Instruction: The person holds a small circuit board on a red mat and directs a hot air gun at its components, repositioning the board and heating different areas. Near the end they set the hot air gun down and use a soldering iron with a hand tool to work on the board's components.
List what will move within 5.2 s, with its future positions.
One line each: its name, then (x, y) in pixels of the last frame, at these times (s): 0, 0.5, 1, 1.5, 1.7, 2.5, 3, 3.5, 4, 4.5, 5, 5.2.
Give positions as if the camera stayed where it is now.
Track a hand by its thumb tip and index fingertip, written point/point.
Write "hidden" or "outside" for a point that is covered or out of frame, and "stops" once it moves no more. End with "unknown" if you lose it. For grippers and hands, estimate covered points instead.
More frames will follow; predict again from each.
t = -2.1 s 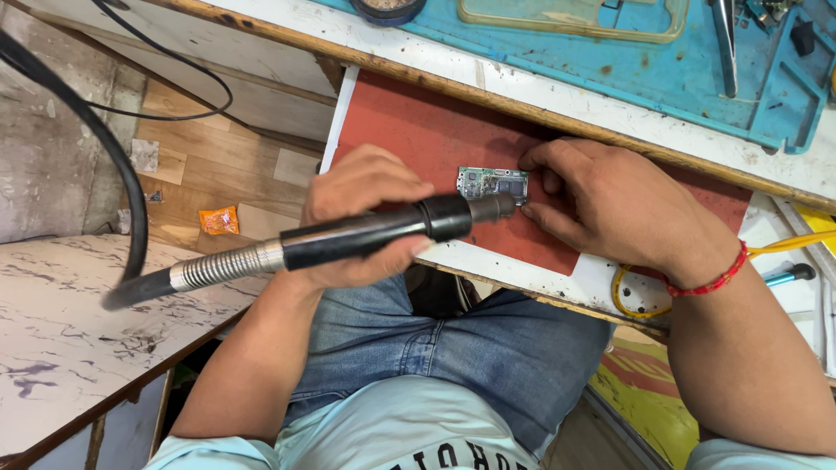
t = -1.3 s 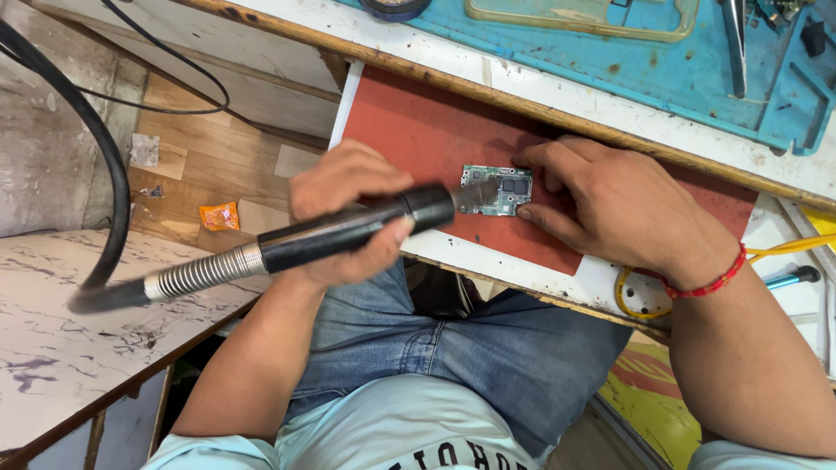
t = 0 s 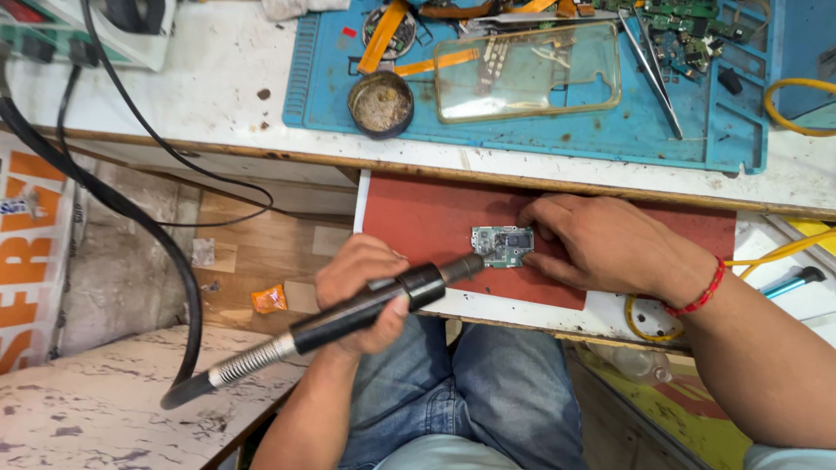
black hot air gun: (370, 307) (370, 308) (378, 307) (376, 308) (382, 311) (398, 308) (401, 308) (393, 311) (388, 310) (379, 301) (377, 298) (386, 300)
left hand: (402, 290)/(396, 266) (405, 290)/(397, 264) (414, 290)/(403, 259) (412, 288)/(400, 259) (417, 294)/(405, 265) (435, 298)/(422, 261) (437, 298)/(424, 262) (429, 297)/(420, 266) (421, 293)/(410, 266) (418, 287)/(405, 261) (419, 291)/(409, 265) (425, 288)/(413, 257)

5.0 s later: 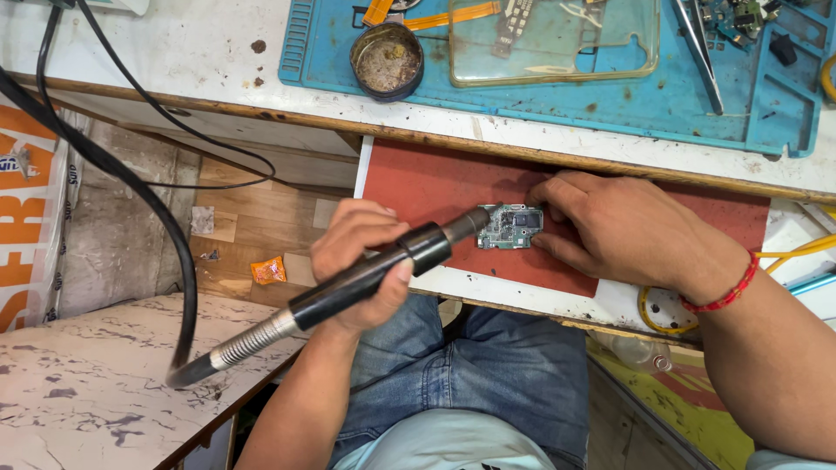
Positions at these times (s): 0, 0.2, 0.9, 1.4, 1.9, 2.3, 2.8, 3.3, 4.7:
black hot air gun: (372, 274) (382, 276) (394, 287) (393, 280) (391, 272) (385, 263) (386, 266) (378, 263) (405, 282)
left hand: (417, 268)/(408, 241) (423, 266)/(413, 232) (435, 286)/(428, 244) (434, 277)/(424, 240) (433, 273)/(423, 235) (427, 258)/(416, 223) (426, 260)/(418, 227) (421, 253)/(410, 223) (448, 289)/(439, 244)

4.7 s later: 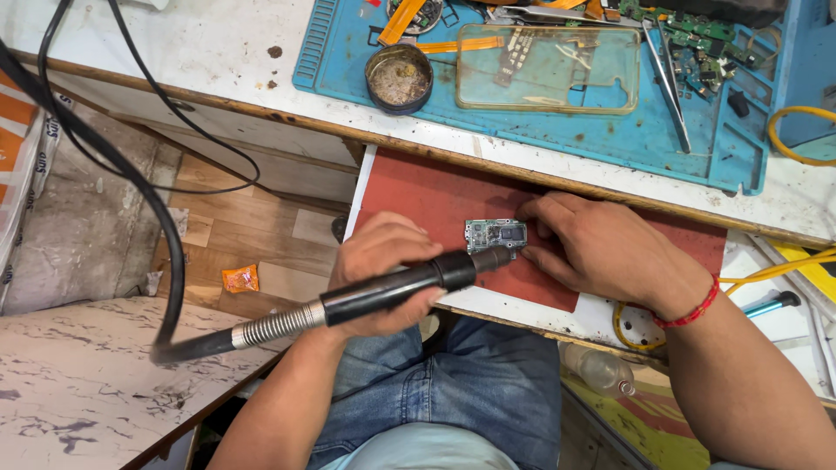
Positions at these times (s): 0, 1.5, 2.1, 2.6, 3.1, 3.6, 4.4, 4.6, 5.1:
black hot air gun: (398, 287) (368, 282) (415, 337) (400, 346) (376, 274) (375, 286) (360, 269) (375, 286) (376, 288)
small green circuit board: (495, 236) (496, 237) (487, 244) (487, 244) (487, 244) (481, 252) (490, 254) stops
left hand: (440, 296)/(433, 253) (406, 274)/(397, 248) (448, 358)/(433, 295) (412, 381)/(407, 328) (396, 260)/(394, 239) (397, 276)/(396, 255) (386, 263)/(383, 243) (397, 273)/(389, 248) (400, 277)/(394, 256)
right hand: (531, 254)/(520, 214) (533, 253)/(523, 216) (476, 320)/(456, 274) (452, 314)/(451, 293) (506, 269)/(526, 209) (500, 278)/(506, 226) (523, 267)/(521, 225) stops

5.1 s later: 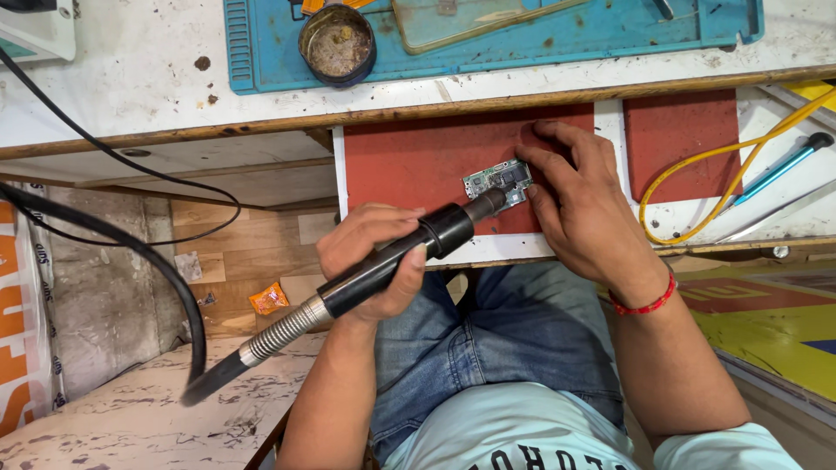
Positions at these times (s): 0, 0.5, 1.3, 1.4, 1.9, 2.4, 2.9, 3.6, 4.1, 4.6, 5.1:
black hot air gun: (397, 260) (382, 248) (382, 230) (378, 230) (383, 239) (372, 240) (375, 234) (387, 235) (384, 234) (388, 236) (374, 224)
left hand: (417, 241)/(404, 223) (403, 233)/(393, 218) (389, 210)/(390, 203) (389, 213)/(391, 202) (397, 223)/(395, 211) (393, 225)/(387, 215) (399, 221)/(392, 207) (414, 225)/(404, 206) (412, 223)/(406, 210) (413, 226)/(403, 210) (395, 210)/(390, 200)

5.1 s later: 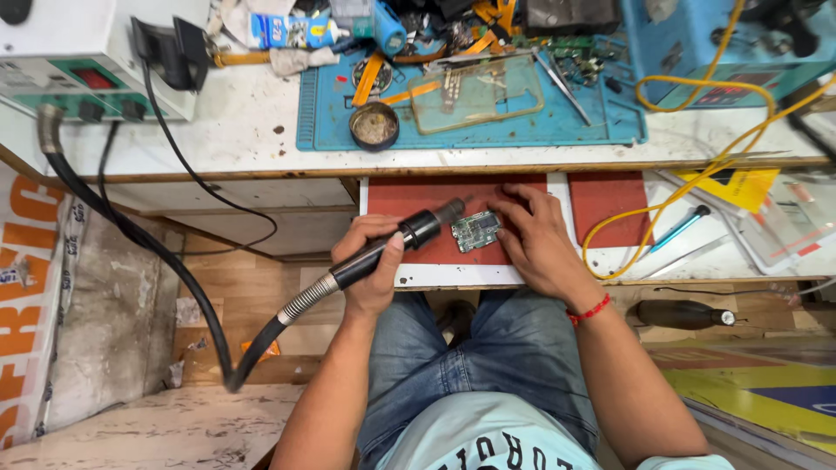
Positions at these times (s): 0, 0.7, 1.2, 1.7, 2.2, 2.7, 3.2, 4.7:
black hot air gun: (385, 249) (392, 248) (393, 255) (388, 254) (399, 259) (396, 264) (393, 258) (402, 258)
left hand: (402, 240)/(399, 233) (406, 240)/(400, 233) (410, 245)/(401, 237) (405, 248)/(397, 237) (415, 253)/(408, 241) (410, 253)/(405, 244) (409, 247)/(401, 239) (420, 250)/(410, 239)

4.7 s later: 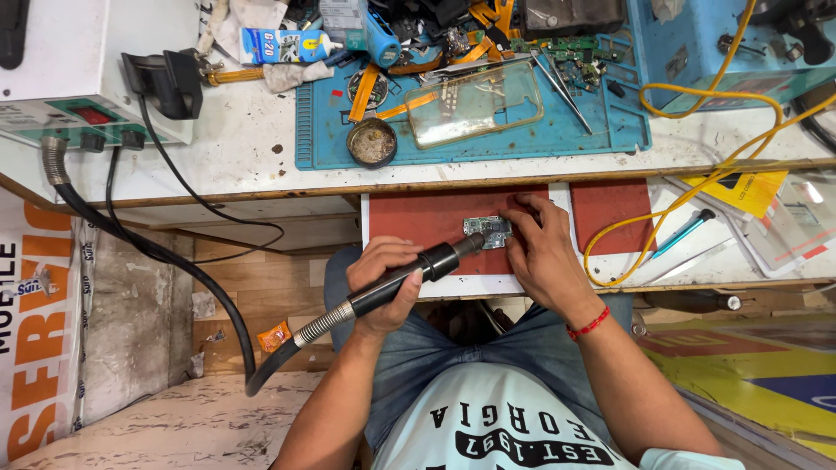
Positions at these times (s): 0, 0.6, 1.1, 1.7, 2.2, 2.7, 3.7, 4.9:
black hot air gun: (404, 278) (442, 282) (325, 217) (158, 80) (164, 96) stops
yellow soldering iron: hidden outside outside outside outside (768, 135) (609, 292) (608, 295)
metal tweezers: (562, 93) (562, 93) (562, 93) (562, 93) (562, 93) (562, 93) hidden (445, 237)
left hand: (420, 270)/(411, 257) (461, 289)/(446, 261) (283, 235)/(296, 221) (121, 123)/(165, 105) (384, 189)/(380, 189) (460, 224)/(457, 208) (535, 147)/(541, 134) (442, 240)/(439, 232)
right hand: (511, 241)/(504, 210) (482, 296)/(492, 242) (508, 256)/(537, 220) (504, 257)/(519, 229) outside (805, 182)/(775, 149) (629, 304)/(622, 284) (609, 288)/(630, 287)

